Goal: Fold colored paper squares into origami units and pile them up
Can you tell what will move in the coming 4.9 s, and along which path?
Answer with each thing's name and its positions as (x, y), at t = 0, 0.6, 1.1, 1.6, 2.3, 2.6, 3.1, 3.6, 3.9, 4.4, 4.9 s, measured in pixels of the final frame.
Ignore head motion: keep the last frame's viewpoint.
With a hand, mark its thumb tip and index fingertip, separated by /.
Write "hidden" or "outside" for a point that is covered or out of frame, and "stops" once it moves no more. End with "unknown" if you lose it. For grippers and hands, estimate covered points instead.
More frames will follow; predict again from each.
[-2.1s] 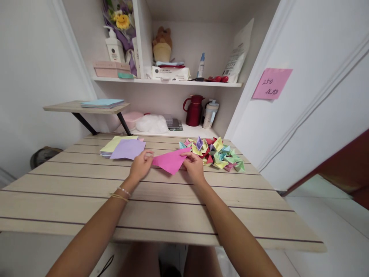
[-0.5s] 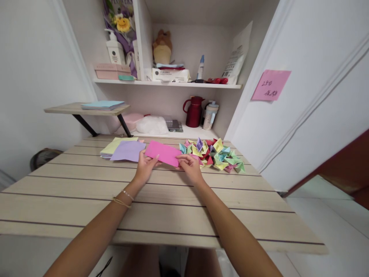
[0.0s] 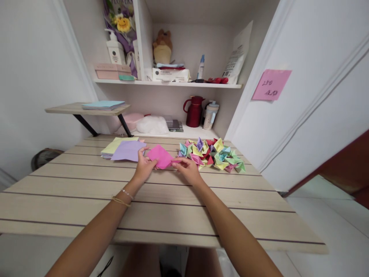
bright pink origami paper: (160, 157) (165, 154) (167, 158) (170, 154) (171, 156) (170, 157) (167, 162) (170, 162) (170, 162) (171, 172) (169, 161)
left hand: (159, 159)/(149, 149) (165, 162)/(155, 149) (166, 164)/(165, 165) (161, 159)/(164, 160) (168, 169)/(166, 163) (166, 164)/(162, 161) (165, 163)/(161, 156) (167, 165)/(166, 159) (167, 166)/(168, 160) (166, 164)/(168, 160) (167, 167)/(167, 159)

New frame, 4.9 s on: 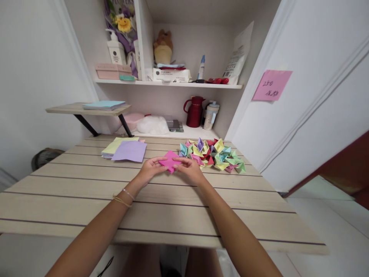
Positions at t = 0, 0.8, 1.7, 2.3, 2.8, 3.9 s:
bright pink origami paper: (170, 162) (171, 163) (172, 162) (173, 172) (171, 163) (170, 160)

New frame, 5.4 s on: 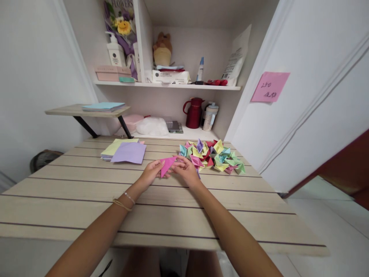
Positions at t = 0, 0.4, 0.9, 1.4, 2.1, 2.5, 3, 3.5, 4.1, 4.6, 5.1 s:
bright pink origami paper: (167, 165) (167, 165) (170, 169) (169, 170) (172, 171) (171, 169) (172, 167) (174, 168) (170, 172) (166, 169) (170, 169)
left hand: (166, 163)/(169, 163) (167, 164)/(170, 164) (170, 169)/(169, 176) (172, 175)/(170, 168) (172, 174)/(170, 163) (171, 172)/(167, 166) (172, 172)/(170, 160) (169, 167)/(171, 163) (166, 167)/(166, 162) (164, 166)/(163, 162) (168, 168)/(167, 166)
right hand: (173, 168)/(174, 158) (173, 168)/(174, 159) (173, 171)/(171, 169) (172, 174)/(169, 173) (171, 168)/(173, 176) (171, 170)/(174, 181) (173, 167)/(176, 178) (173, 168)/(170, 162) (174, 172)/(168, 166) (169, 176)/(165, 169) (174, 165)/(173, 167)

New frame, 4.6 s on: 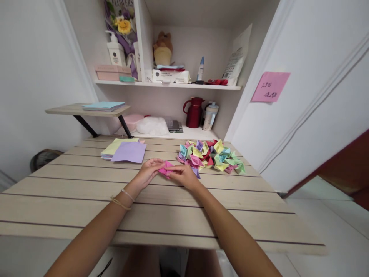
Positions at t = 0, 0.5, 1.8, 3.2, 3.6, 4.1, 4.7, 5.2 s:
left hand: (164, 166)/(163, 161) (168, 167)/(167, 166) (168, 168)/(167, 164) (170, 168)/(167, 164) (171, 169)/(172, 165) (170, 169)/(171, 162) (169, 174)/(175, 168) (171, 172)/(173, 166)
right hand: (169, 175)/(165, 169) (175, 164)/(173, 166) (173, 166)/(170, 165) (174, 169)/(173, 161) (176, 168)/(170, 162) (173, 168)/(170, 161) (173, 172)/(172, 167) (172, 170)/(170, 168)

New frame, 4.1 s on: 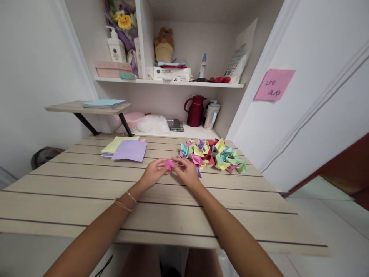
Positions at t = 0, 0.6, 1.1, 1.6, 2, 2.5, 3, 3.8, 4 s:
left hand: (171, 168)/(172, 161) (170, 173)/(176, 167) (171, 171)/(174, 164) (171, 172)/(174, 163) (171, 171)/(172, 165) (169, 165)/(168, 158) (169, 166)/(168, 164) (167, 161)/(165, 160) (167, 163)/(167, 162)
right hand: (174, 167)/(171, 160) (174, 171)/(173, 166) (172, 169)/(171, 167) (173, 170)/(170, 169) (173, 170)/(171, 170) (176, 164)/(174, 164) (172, 167)/(172, 163) stops

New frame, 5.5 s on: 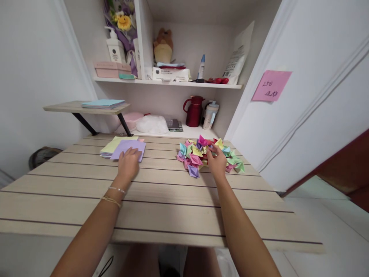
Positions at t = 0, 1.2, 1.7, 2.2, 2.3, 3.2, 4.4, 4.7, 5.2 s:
lavender origami paper: (129, 150) (173, 156) (172, 160) (172, 156) (172, 165) (173, 158) (170, 160) (170, 158) (169, 155)
left hand: (138, 161)/(144, 154) (162, 166)/(160, 149) (164, 169)/(164, 163) (165, 163)/(159, 150) (162, 159)/(159, 149) (167, 167)/(166, 164) (168, 166)/(166, 155) (167, 165)/(163, 153) (168, 166)/(167, 159)
right hand: (209, 151)/(212, 145) (185, 160)/(184, 154) (181, 165)/(178, 160) (183, 157)/(185, 152) (184, 158)/(182, 155) (177, 162)/(178, 161) (175, 164)/(176, 157) (174, 165)/(176, 152) (176, 161)/(174, 162)

